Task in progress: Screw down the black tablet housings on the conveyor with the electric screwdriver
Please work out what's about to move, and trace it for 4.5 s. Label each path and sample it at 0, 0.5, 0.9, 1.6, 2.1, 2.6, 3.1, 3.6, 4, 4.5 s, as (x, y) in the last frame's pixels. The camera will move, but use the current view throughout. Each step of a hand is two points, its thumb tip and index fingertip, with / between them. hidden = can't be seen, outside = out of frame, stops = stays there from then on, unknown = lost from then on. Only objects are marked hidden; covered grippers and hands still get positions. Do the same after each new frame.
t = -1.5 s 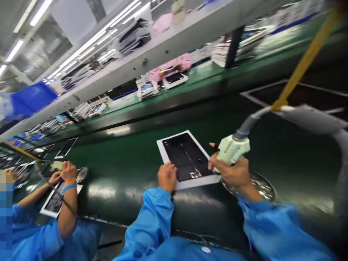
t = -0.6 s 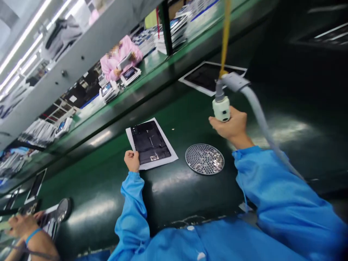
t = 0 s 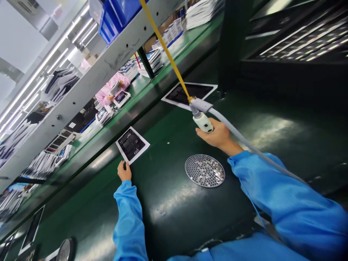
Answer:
pale green electric screwdriver: (203, 123) (202, 122) (199, 123) (198, 130) (199, 121) (222, 130) (206, 139) (205, 139) stops
black tablet housing on white sheet: (132, 144) (129, 145) (127, 147) (119, 154) stops
black tablet housing on white sheet: (189, 94) (189, 94) (189, 94) (181, 97) (162, 140) (163, 169) (162, 168) (162, 165) stops
left hand: (127, 163)/(126, 161) (131, 161)/(129, 161) (138, 153)/(138, 153) (186, 113)/(186, 112) (153, 163)/(155, 163) (172, 195)/(173, 193) (169, 186)/(167, 180) (170, 187)/(169, 184) (169, 182)/(169, 182) (169, 182)/(170, 181)
right hand: (197, 129)/(202, 127) (197, 129)/(201, 127) (196, 128)/(195, 123) (198, 133)/(193, 121) (197, 128)/(196, 122) (195, 144)/(199, 139) (188, 151)/(188, 146) stops

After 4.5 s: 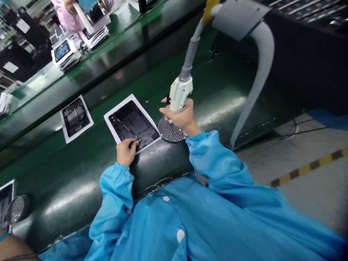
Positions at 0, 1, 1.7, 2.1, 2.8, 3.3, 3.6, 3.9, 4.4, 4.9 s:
pale green electric screwdriver: (179, 95) (178, 96) (179, 96) (180, 97) (161, 107) (149, 117) (148, 119) (160, 106) (189, 86) (186, 87)
left hand: (137, 141)/(138, 140) (141, 131)/(141, 133) (144, 143)/(143, 143) (146, 144)/(146, 144) (144, 145)/(146, 142) unknown
right hand: (161, 109)/(162, 104) (157, 111)/(161, 107) (156, 112)/(161, 107) (157, 112)/(162, 108) (137, 121)/(144, 117) (133, 130)/(135, 126) (131, 133)/(135, 127) (138, 121)/(142, 116) (159, 102)/(172, 100) (161, 103)/(168, 101)

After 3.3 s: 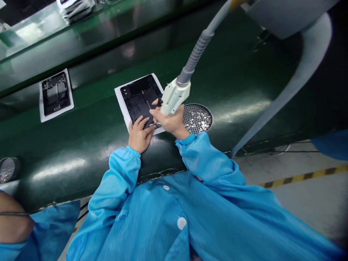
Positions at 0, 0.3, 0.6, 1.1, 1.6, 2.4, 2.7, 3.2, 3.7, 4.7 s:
pale green electric screwdriver: (174, 97) (170, 100) (195, 85) (239, 66) (233, 68) (229, 69) (229, 69) (234, 67) (245, 65) (243, 67)
right hand: (149, 110)/(153, 105) (147, 112)/(151, 107) (160, 99)/(165, 95) (192, 81)/(206, 82) (191, 83)/(200, 82) (187, 85)/(196, 83) (188, 84)/(197, 82) (189, 81)/(198, 78) (191, 86)/(198, 79) (189, 88)/(196, 81)

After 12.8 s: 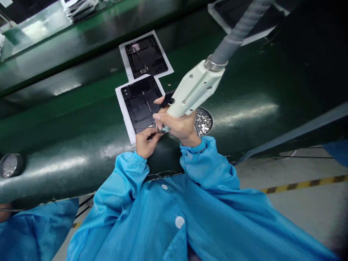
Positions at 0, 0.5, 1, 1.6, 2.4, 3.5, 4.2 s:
pale green electric screwdriver: (194, 91) (194, 90) (194, 91) (193, 91) (191, 92) (168, 96) (162, 99)
left hand: (164, 132)/(162, 133) (165, 133)/(163, 132) (162, 133)/(161, 133) (162, 133)/(161, 134) (162, 133)/(162, 134) (140, 122)/(138, 119) (140, 122)/(138, 120)
right hand: (151, 114)/(156, 103) (152, 114)/(156, 103) (153, 115)/(156, 103) (152, 114)/(156, 104) (152, 115)/(156, 105) (140, 109)/(147, 102) (140, 113)/(143, 107)

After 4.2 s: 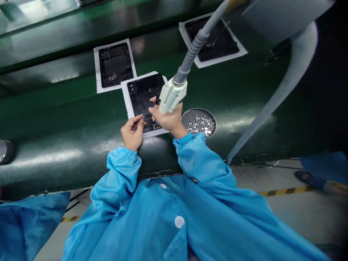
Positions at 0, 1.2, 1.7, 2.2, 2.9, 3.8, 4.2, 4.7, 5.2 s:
pale green electric screwdriver: (172, 96) (248, 69) (247, 70) (245, 71) (176, 98) (194, 101) (181, 102) (173, 103) (174, 99)
black tablet housing on white sheet: (148, 104) (148, 104) (148, 104) (148, 104) (150, 104) (138, 100) (121, 55) (119, 42) (119, 42)
black tablet housing on white sheet: (115, 65) (115, 65) (115, 65) (115, 65) (115, 65) (115, 65) (115, 65) (66, 53) (87, 46)
left hand: (145, 118)/(143, 116) (145, 120)/(144, 117) (146, 119)/(144, 117) (131, 114)/(129, 113) (138, 121)/(132, 123) (119, 108)/(115, 116) (99, 71)/(95, 68) (76, 97)/(80, 92) (88, 97)/(91, 92)
right hand: (147, 109)/(150, 102) (202, 87)/(219, 80) (201, 88)/(218, 82) (201, 88)/(214, 81) (149, 111)/(153, 104) (165, 111)/(170, 103) (160, 110)/(161, 105) (159, 108)/(156, 104) (156, 108)/(156, 97)

